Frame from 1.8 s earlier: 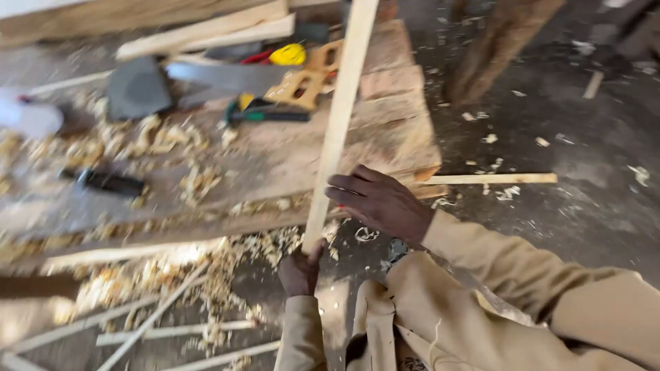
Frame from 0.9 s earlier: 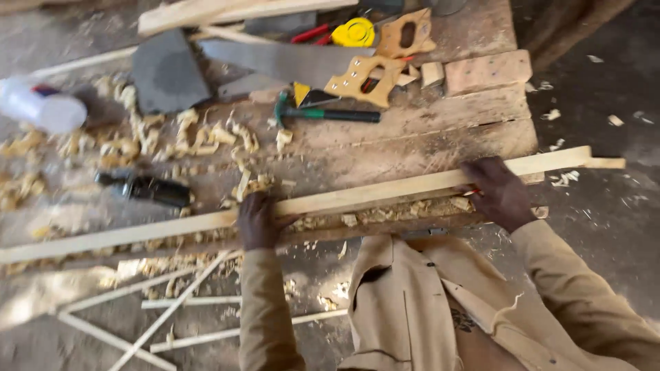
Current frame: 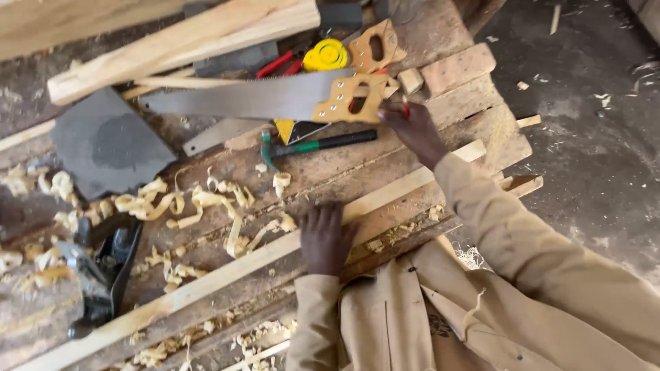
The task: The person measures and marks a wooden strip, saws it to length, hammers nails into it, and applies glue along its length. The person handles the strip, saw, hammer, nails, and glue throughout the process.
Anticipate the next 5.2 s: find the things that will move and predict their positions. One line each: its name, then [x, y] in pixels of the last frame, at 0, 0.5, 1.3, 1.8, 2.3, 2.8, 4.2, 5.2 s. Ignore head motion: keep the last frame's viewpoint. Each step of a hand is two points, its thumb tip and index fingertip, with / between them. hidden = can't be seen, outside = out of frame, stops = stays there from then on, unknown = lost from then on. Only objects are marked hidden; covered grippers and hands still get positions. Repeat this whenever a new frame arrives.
long pale wooden strip: [256, 261] [268, 254] [333, 221] [348, 230] [347, 228] [353, 223] [354, 226] [362, 230]
red pencil: [405, 107] [316, 123] [543, 202] [448, 211] [487, 191] [475, 191] [467, 209] [454, 222]
yellow and black try square: [292, 130] [284, 118] [511, 172] [397, 199] [402, 196] [410, 191] [411, 188] [420, 193]
hand saw with light wooden handle: [280, 100] [259, 64] stops
left hand: [359, 218]/[341, 203] [365, 217]/[347, 203] [343, 232]/[327, 207] [424, 236]/[410, 192] [415, 221]/[418, 197] [425, 215]/[426, 187] [426, 217]/[426, 191] [421, 226]/[439, 195]
right hand: [382, 118]/[381, 119] [312, 134]/[302, 117] [524, 190]/[518, 194] [428, 207]/[429, 205] [482, 190]/[461, 194] [472, 186]/[466, 183] [456, 205]/[452, 205] [435, 224]/[440, 205]

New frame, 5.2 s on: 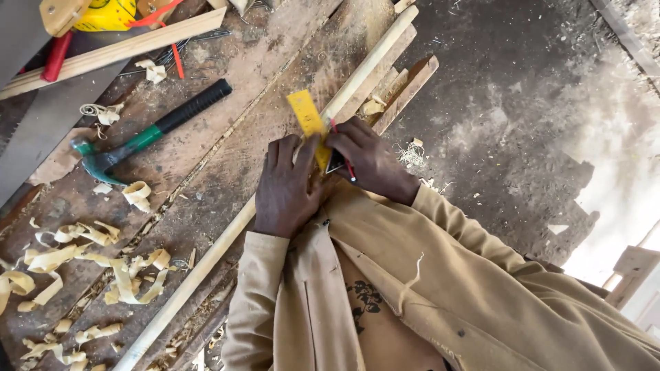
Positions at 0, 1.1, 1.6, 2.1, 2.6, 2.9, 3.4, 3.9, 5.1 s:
long pale wooden strip: [247, 212] [249, 205] [249, 204] [377, 73] [282, 194] [269, 195] [261, 195] [262, 195] [241, 218]
red pencil: [344, 157] [363, 133] [390, 119] [365, 139] [403, 116] [380, 111] [370, 108] [366, 111] [338, 119]
yellow and black try square: [313, 129] [311, 115] [313, 117] [302, 116] [334, 103] [317, 113] stops
left hand: [316, 174]/[316, 133] [307, 148]/[310, 130] [302, 148]/[309, 133] [315, 156]/[319, 141] [328, 153]/[343, 128] [323, 141]/[324, 126] [316, 142]/[320, 127] [317, 142]/[318, 128] [311, 153]/[302, 131]
right hand: [324, 170]/[324, 142] [342, 145]/[341, 122] [369, 114]/[360, 106] [361, 133]/[355, 122] [387, 116]/[384, 103] [370, 114]/[367, 106] [362, 111]/[358, 105] [361, 112]/[356, 109] [332, 152]/[334, 122]

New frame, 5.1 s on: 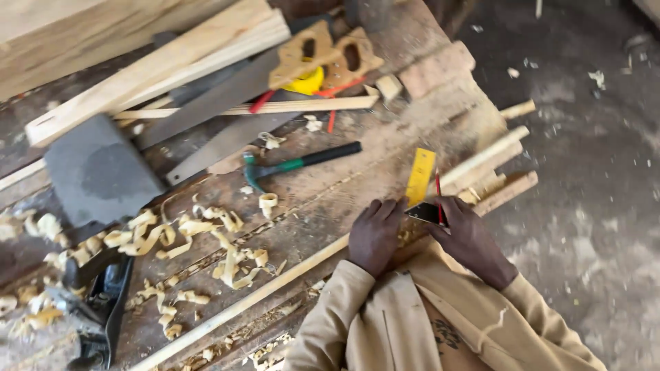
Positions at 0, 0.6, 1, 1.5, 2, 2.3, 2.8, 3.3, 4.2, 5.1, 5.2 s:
long pale wooden strip: [330, 250] [289, 273] [308, 267] [305, 265] [408, 131] [447, 103] [478, 75] [475, 80] stops
red pencil: [439, 199] [252, 124] [276, 124] hidden hidden hidden hidden [316, 105] stops
yellow and black try square: [420, 188] [244, 138] [240, 134] stops
hand saw with light wooden handle: [239, 88] [239, 88] [239, 88] [243, 88] [515, 111] [633, 121] [525, 139] [504, 144] [496, 148] [488, 169] [492, 176]
left hand: [406, 218]/[404, 199] [389, 257]/[368, 224] [360, 238]/[367, 223] [363, 237]/[369, 227] [396, 146]/[393, 136] [440, 115]/[430, 108] [460, 97]/[473, 51] [457, 96]/[486, 64] [459, 90]/[481, 61] [457, 92]/[474, 69] [456, 91]/[473, 65]
right hand: [423, 223]/[432, 200] [248, 179]/[248, 134] [283, 169]/[273, 156] [307, 82]/[306, 57] [559, 134]/[577, 124] outside [583, 212]/[574, 205] [559, 214]/[553, 188] [546, 206]/[543, 188] [532, 233]/[530, 213] [540, 245]/[536, 225]

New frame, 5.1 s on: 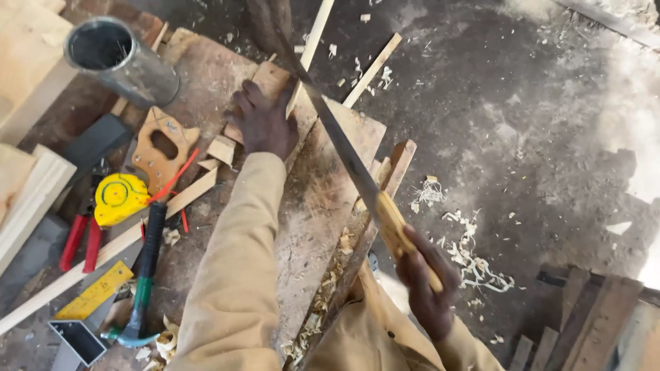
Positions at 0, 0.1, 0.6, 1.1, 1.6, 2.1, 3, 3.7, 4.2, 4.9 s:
hand saw with light wooden handle: [361, 177] [364, 184] [313, 77] [345, 177] [356, 200] [341, 168] [318, 122] [307, 61] [304, 75] [310, 69]
left hand: [291, 114]/[290, 85] [289, 114]/[285, 82] [296, 124]/[251, 88] [292, 123]/[251, 87] [293, 123]/[247, 86] [296, 121]/[254, 85] [296, 125]/[255, 87] [297, 133]/[263, 94] stops
right hand: [416, 255]/[405, 231] [426, 270]/[415, 243] [353, 150]/[350, 125] [393, 247]/[389, 220] [402, 285]/[401, 256] [369, 225]/[372, 199] [348, 168]/[341, 157] [328, 114]/[319, 90] [335, 128]/[330, 105] [332, 114]/[323, 91]

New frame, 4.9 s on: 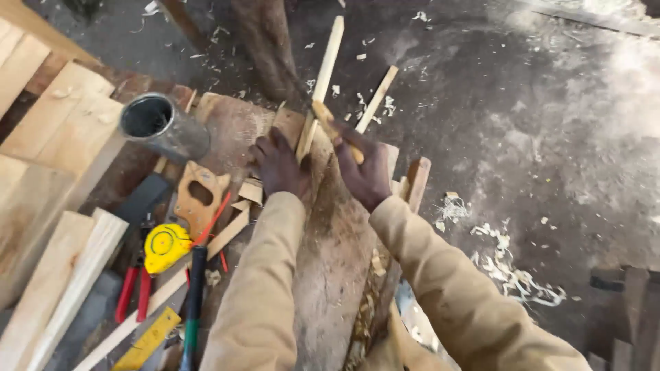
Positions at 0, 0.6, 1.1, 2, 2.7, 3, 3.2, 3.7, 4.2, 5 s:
long pale wooden strip: [307, 134] [308, 137] [300, 135] [374, 154] [368, 184] [366, 178] [361, 187] [371, 181] [366, 175] [376, 178]
hand saw with light wooden handle: [312, 103] [311, 103] [322, 122] [375, 193] [427, 270] [383, 211] [446, 319] [424, 289] [374, 196] [375, 185]
left hand: [309, 158]/[272, 130] [310, 164]/[272, 137] [285, 147]/[265, 128] [353, 220]/[347, 197] [353, 212]/[352, 182] [357, 214]/[350, 190] [356, 213]/[349, 189] [362, 216]/[352, 201] [356, 216]/[348, 201] [364, 222]/[352, 203]
right hand: [337, 138]/[326, 120] [335, 140]/[330, 137] [383, 201]/[376, 182] [420, 271]/[413, 246] outside/[496, 351] [463, 328]/[448, 296] outside outside [442, 290]/[432, 266] [452, 284]/[438, 258]

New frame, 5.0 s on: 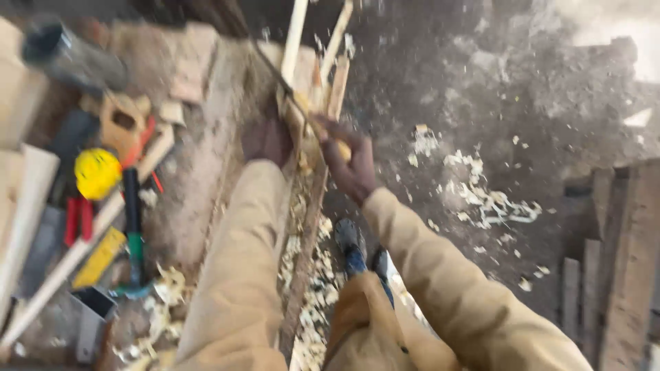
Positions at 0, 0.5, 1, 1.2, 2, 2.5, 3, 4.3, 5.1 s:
long pale wooden strip: [286, 80] [280, 95] outside [250, 361] outside outside outside [236, 343] outside
hand saw with light wooden handle: [289, 91] [323, 141] [328, 123] [265, 125] [127, 216] [127, 216] [127, 216] [126, 227] [43, 270]
left hand: [282, 127]/[269, 111] [282, 122]/[273, 106] [286, 121]/[285, 120] [278, 157]/[274, 147] [241, 345]/[222, 354] [256, 297]/[249, 292] outside [251, 343]/[219, 356] outside
right hand: [322, 136]/[312, 118] [357, 200]/[346, 179] [336, 175]/[335, 167] [297, 219]/[287, 192] [260, 259]/[220, 269] [313, 122]/[290, 135] [318, 263]/[287, 272] [170, 207]/[183, 194] [51, 217]/[53, 210]

